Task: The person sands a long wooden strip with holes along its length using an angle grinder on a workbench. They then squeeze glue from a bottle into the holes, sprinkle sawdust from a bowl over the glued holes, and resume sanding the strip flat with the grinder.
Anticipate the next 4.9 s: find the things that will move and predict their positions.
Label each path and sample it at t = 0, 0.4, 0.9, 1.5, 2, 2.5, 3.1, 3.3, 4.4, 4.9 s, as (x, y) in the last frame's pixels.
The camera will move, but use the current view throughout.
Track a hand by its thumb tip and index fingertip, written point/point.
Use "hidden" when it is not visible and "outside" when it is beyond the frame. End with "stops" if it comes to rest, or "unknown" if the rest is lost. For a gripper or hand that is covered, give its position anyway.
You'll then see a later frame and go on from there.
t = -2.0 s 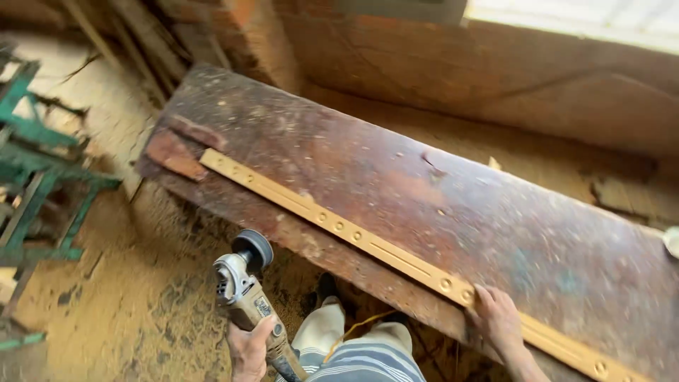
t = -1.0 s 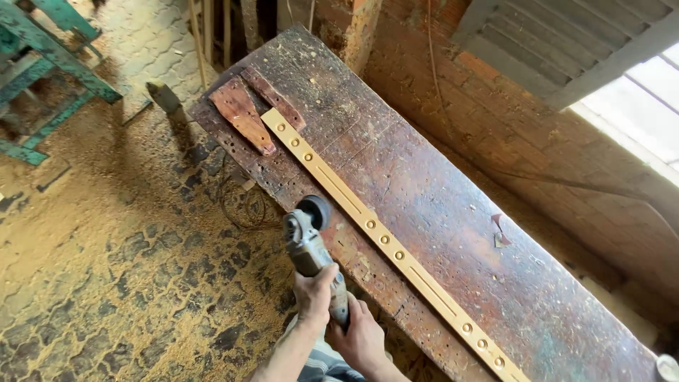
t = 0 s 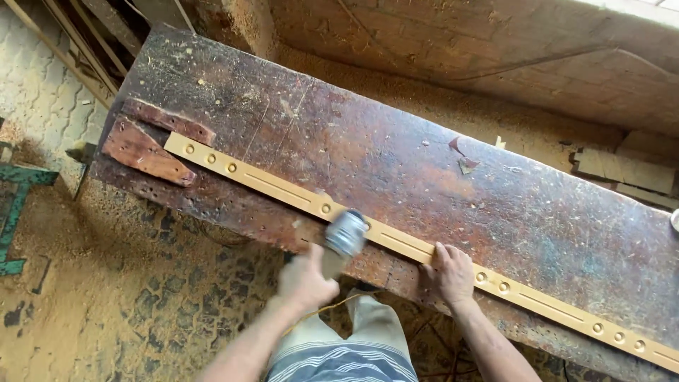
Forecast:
angle grinder with sanding disc: (335, 258) (285, 229) (279, 231) (202, 201) (206, 211) (281, 236) (203, 213) (198, 217) (268, 239) (288, 259)
long wooden strip with round holes: (482, 278) (510, 289) (442, 264) (434, 266) (433, 270) (431, 269) (430, 269) (427, 270) (405, 265) (404, 256)
left hand: (331, 279)/(317, 252) (281, 249)/(269, 219) (270, 253)/(263, 222) (214, 217)/(192, 198) (213, 228)/(202, 212) (275, 256)/(267, 228) (209, 230)/(194, 211) (205, 232)/(188, 211) (269, 256)/(256, 231) (282, 281)/(270, 246)
right hand: (425, 266)/(440, 242) (435, 270)/(451, 247) (432, 277)/(445, 251) (428, 273)/(439, 247) (426, 274)/(437, 248) (426, 275)/(438, 250) (426, 276)/(437, 250) (422, 276)/(434, 249) (412, 274)/(423, 248) (421, 276)/(431, 252)

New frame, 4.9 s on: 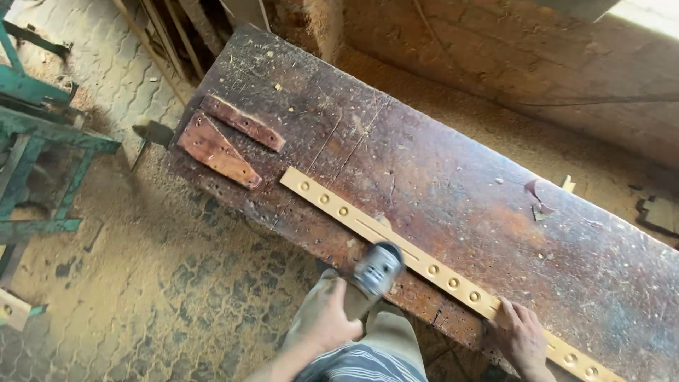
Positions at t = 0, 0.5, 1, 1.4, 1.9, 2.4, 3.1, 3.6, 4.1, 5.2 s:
angle grinder with sanding disc: (361, 297) (242, 208) (359, 290) (464, 347) (326, 269) (291, 255) (259, 233) (420, 329) (288, 248) outside
long wooden strip with round holes: (454, 283) (536, 335) (532, 349) (530, 344) (534, 348) (540, 355) (536, 337) (532, 338) (513, 325) (496, 307)
left hand: (355, 323)/(340, 280) (253, 226)/(226, 206) (366, 314)/(343, 277) (450, 368)/(441, 320) (327, 291)/(308, 255) (300, 280)/(279, 252) (277, 257)/(243, 229) (417, 352)/(400, 314) (309, 274)/(273, 252) outside/(536, 368)
right hand: (488, 321)/(501, 297) (466, 308)/(481, 275) (529, 360)/(550, 339) (527, 355)/(547, 334) (532, 362)/(549, 339) (535, 369)/(556, 346) (533, 351)/(549, 327) (530, 354)/(548, 330) (586, 381)/(608, 354) outside/(612, 364)

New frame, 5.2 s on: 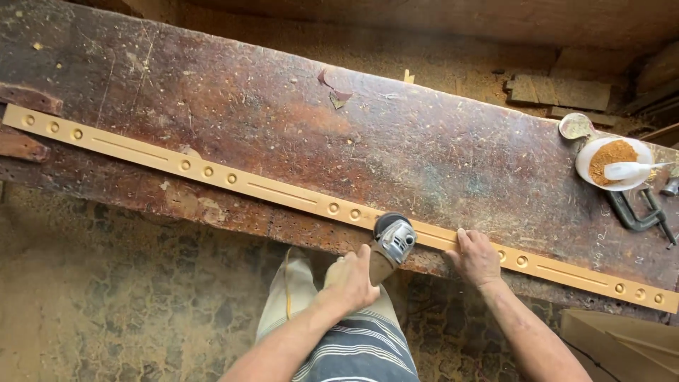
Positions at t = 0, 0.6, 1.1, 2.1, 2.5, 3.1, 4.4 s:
angle grinder with sanding disc: (380, 265) (143, 223) (300, 237) (158, 219) (181, 221) (355, 277) outside
left hand: (372, 286)/(356, 251) (173, 245)/(138, 235) (309, 265)/(280, 243) (198, 241)/(171, 223) (212, 247)/(187, 232) (355, 286)/(332, 259) outside/(148, 337)
right hand: (447, 251)/(460, 229) (449, 245)/(457, 219) (447, 244)/(459, 219) (456, 241)/(468, 220) (448, 240)/(458, 215) (439, 253)/(452, 228) outside

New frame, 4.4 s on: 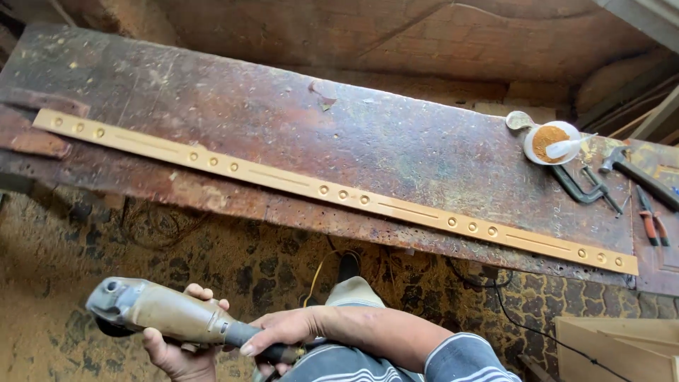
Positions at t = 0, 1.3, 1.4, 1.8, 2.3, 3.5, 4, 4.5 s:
angle grinder with sanding disc: (175, 315) hidden hidden (222, 135) stops
white bowl of sawdust: (552, 143) (552, 143) (552, 143) (537, 134) (429, 166) (428, 151) stops
small white glue bottle: (562, 149) (562, 149) (562, 149) (551, 134) (434, 145) (397, 221) (354, 212) (332, 218)
right hand: (248, 358)/(238, 356) (487, 206)/(493, 208) (516, 187)/(523, 194) (543, 145)/(543, 141) (447, 171)/(455, 153) (434, 172)/(434, 169) (436, 157)/(437, 154) (336, 171)/(334, 166)

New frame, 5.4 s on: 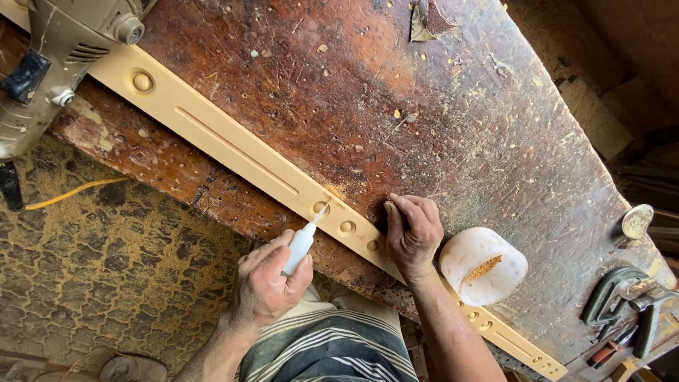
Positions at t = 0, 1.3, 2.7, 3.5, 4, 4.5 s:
small white glue bottle: (298, 247) (271, 264) (259, 239) (284, 263) (291, 267) (306, 274)
left hand: (306, 258)/(293, 237) (275, 275)/(275, 262) (268, 249)/(261, 231) (291, 269)/(285, 261) (297, 276)/(291, 263) (313, 281)/(309, 263)
right hand: (389, 203)/(393, 196) (335, 208)/(334, 202) (490, 276)/(492, 274) (465, 271)/(470, 267) (465, 266)/(466, 258) (464, 265)/(467, 260)

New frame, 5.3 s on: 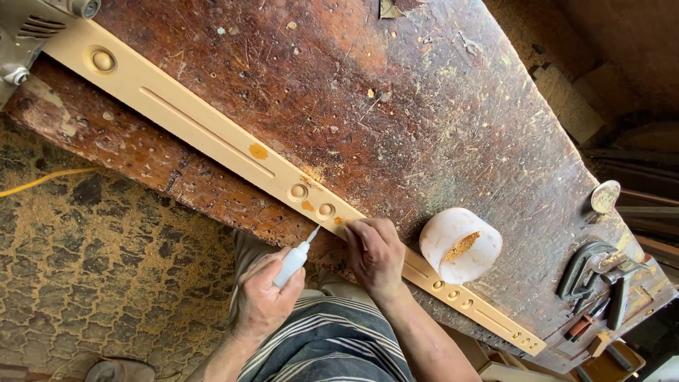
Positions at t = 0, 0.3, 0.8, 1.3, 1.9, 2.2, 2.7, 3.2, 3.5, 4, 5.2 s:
small white glue bottle: (291, 265) (293, 267) (290, 263) (285, 259) (324, 268) (324, 270) (308, 276) (305, 276) (301, 275) (292, 262) (264, 268)
left hand: (299, 271)/(292, 263) (300, 272)/(292, 254) (299, 270)/(291, 250) (295, 267)/(288, 246) (329, 280)/(319, 267) (329, 281)/(320, 266) (315, 283)/(310, 267) (313, 282)/(308, 262) (310, 281)/(305, 259) (301, 271)/(294, 256) (275, 274)/(267, 253)
right hand: (347, 229)/(350, 224) (342, 228)/(348, 220) (347, 221)/(368, 213) (467, 245)/(457, 246) (448, 245)/(451, 239) (446, 246)/(452, 237) (415, 272)/(420, 267) (368, 238)/(375, 235) (370, 238)/(377, 235) (394, 252)/(396, 251) (312, 223)/(318, 218)

